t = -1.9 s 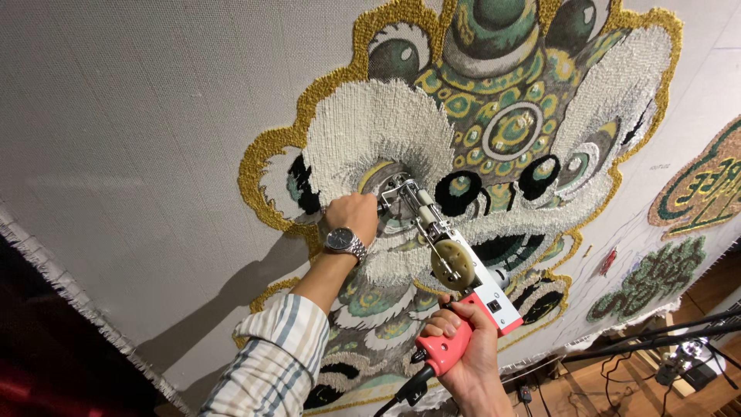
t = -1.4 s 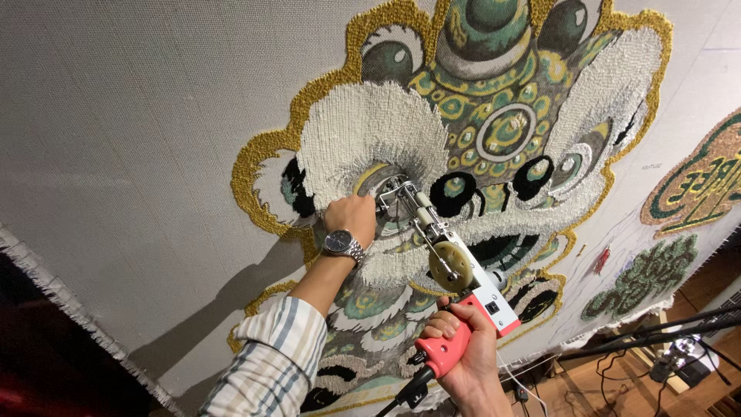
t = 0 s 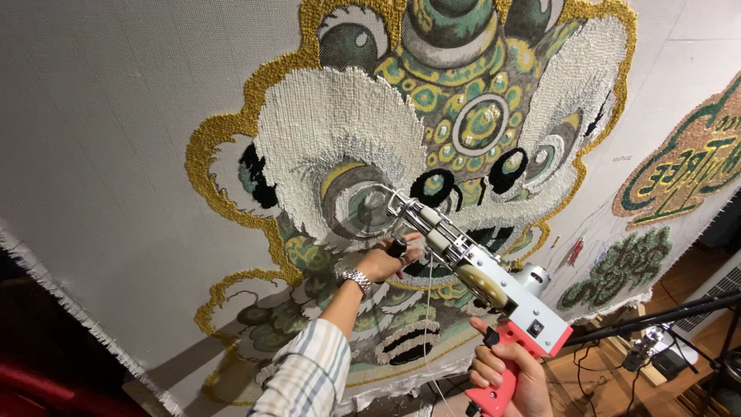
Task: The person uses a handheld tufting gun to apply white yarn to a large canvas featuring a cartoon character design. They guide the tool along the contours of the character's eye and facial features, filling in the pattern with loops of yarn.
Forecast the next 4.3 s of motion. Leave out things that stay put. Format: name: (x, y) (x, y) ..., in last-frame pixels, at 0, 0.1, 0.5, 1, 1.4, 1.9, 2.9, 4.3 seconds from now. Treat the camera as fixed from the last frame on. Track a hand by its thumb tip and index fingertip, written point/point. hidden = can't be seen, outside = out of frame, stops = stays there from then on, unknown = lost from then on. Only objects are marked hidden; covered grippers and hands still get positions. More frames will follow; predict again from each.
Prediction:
tufting gun with red handle: (496, 278) (499, 278) (519, 278) (535, 287) (513, 298) (509, 300) (519, 294) (522, 297)
left hand: (420, 255)/(419, 238) (423, 262)/(433, 238) (452, 259)/(453, 252) (461, 272)/(458, 256) (442, 287)/(440, 278) (440, 297)/(436, 302) (444, 293)/(439, 296) (436, 296)/(434, 296)
right hand: (499, 347)/(474, 323) (506, 349)/(480, 323) (533, 353)/(506, 326) (559, 359)/(533, 342) (544, 345)/(514, 345) (546, 339)/(515, 348) (601, 340)/(546, 333) (589, 354)/(544, 342)

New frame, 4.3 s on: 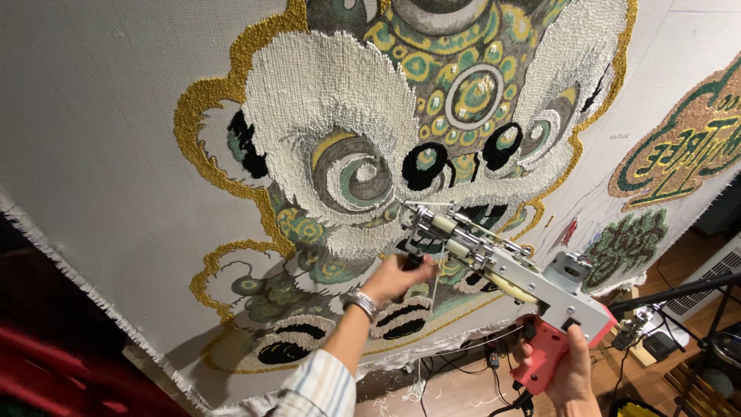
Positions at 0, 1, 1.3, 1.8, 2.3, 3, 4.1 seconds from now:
tufting gun with red handle: (513, 273) (531, 279) (529, 282) (523, 291) (515, 277) (492, 272) (486, 267)
left hand: (429, 272)/(427, 272) (402, 232)/(398, 239) (377, 203)/(374, 197) (375, 203)/(369, 189) (375, 209)/(371, 184) (426, 265)/(423, 252) (417, 271)/(419, 271)
right hand: (576, 329)/(534, 318) (581, 334)/(538, 328) (580, 342)/(539, 337) (575, 352)/(536, 345) (567, 336)/(527, 325) (544, 325)/(505, 320) (523, 322)/(514, 312)

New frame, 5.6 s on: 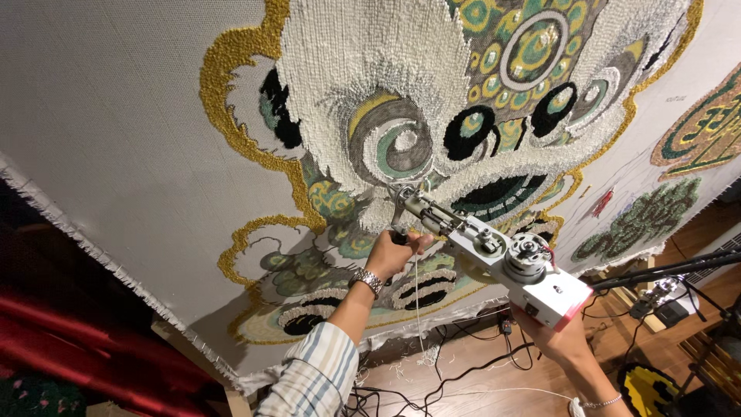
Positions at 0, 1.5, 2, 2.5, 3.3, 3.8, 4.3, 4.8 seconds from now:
tufting gun with red handle: (492, 255) (498, 217) (496, 220) (400, 238) (392, 247) (393, 246) (398, 249) (394, 255)
left hand: (431, 237)/(419, 252) (420, 207)/(420, 214) (414, 220)/(415, 225) (339, 265)/(341, 266) (339, 272)/(342, 274) (338, 271)/(341, 274) (341, 275)/(341, 272) (338, 282)/(338, 281)
right hand: (514, 312)/(518, 296) (515, 285)/(498, 273) (521, 281)/(507, 272) (421, 155)/(421, 146) (362, 134)/(373, 133) (374, 143)/(380, 137) (395, 147)/(397, 140) (374, 134)/(382, 135)

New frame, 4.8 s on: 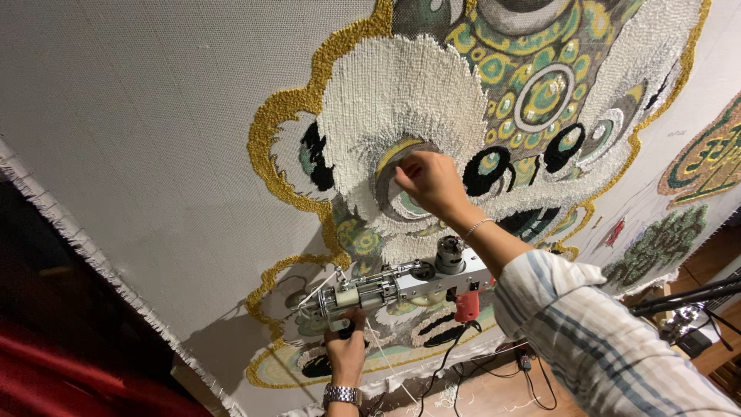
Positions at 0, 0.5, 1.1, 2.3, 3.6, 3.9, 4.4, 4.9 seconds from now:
tufting gun with red handle: (415, 285) (411, 284) (417, 294) (407, 309) (484, 240) (499, 251) (508, 264) (501, 259)
left hand: (361, 314)/(360, 313) (358, 314)/(360, 312) (364, 319)/(366, 320) (359, 341)/(358, 343) (419, 271)/(426, 263) (431, 267)/(432, 268) (437, 253)/(437, 255) (435, 248)/(436, 252)
right hand: (397, 172)/(403, 172) (402, 169)/(409, 168) (407, 203)/(395, 180) (413, 209)/(387, 193) (526, 273)/(516, 272) (537, 298)/(521, 291) (533, 327)/(520, 316) (525, 318)/(512, 309)

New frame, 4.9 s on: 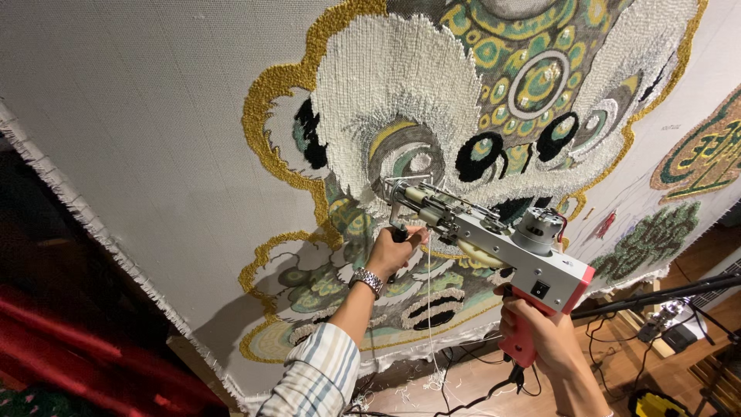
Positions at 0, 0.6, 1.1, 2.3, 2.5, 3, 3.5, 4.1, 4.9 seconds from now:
tufting gun with red handle: (491, 243) (469, 233) (435, 242) (490, 252) (499, 253) (486, 247) (480, 242) (449, 241) (438, 237)
left hand: (427, 231)/(427, 236) (408, 219)/(405, 224) (375, 212)/(363, 229) (432, 235)/(433, 238) (435, 236)/(437, 241) (429, 235)/(427, 236) (427, 232)/(423, 230) (404, 222)/(394, 227) (385, 210)/(373, 224)
right hand: (511, 301)/(499, 292) (477, 287)/(475, 276) (432, 292)/(439, 279) (510, 315)/(500, 299) (518, 320)/(503, 304) (506, 307)/(490, 296) (497, 301)/(486, 292) (459, 302)/(458, 285) (442, 293)/(445, 278)

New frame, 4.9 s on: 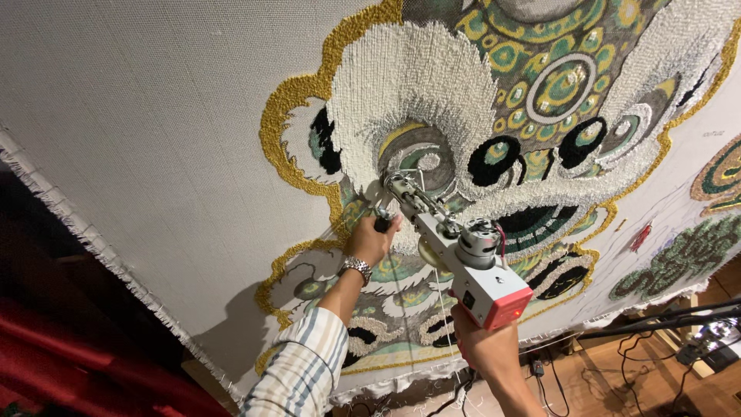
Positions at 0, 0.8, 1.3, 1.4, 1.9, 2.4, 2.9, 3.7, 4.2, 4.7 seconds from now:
tufting gun with red handle: (454, 253) (445, 253) (454, 251) (457, 248) (467, 239) (476, 230) (482, 226) (487, 227) (493, 229) (497, 227)
left hand: (400, 223)/(388, 236) (399, 218)/(397, 228) (397, 211)/(392, 223) (399, 210)/(391, 227) (402, 204)/(392, 223) (405, 200)/(390, 221) (407, 197)/(392, 222) (408, 195)/(393, 213) (399, 196)/(393, 206) (408, 197)/(397, 196)
right hand: (457, 311)/(459, 295) (449, 312)/(459, 290) (452, 307)/(450, 298) (453, 303)/(453, 298) (458, 293)/(454, 295) (463, 288)/(457, 282) (472, 287)/(464, 282) (475, 285)/(466, 281) (483, 286)/(474, 281) (489, 278)/(480, 272)

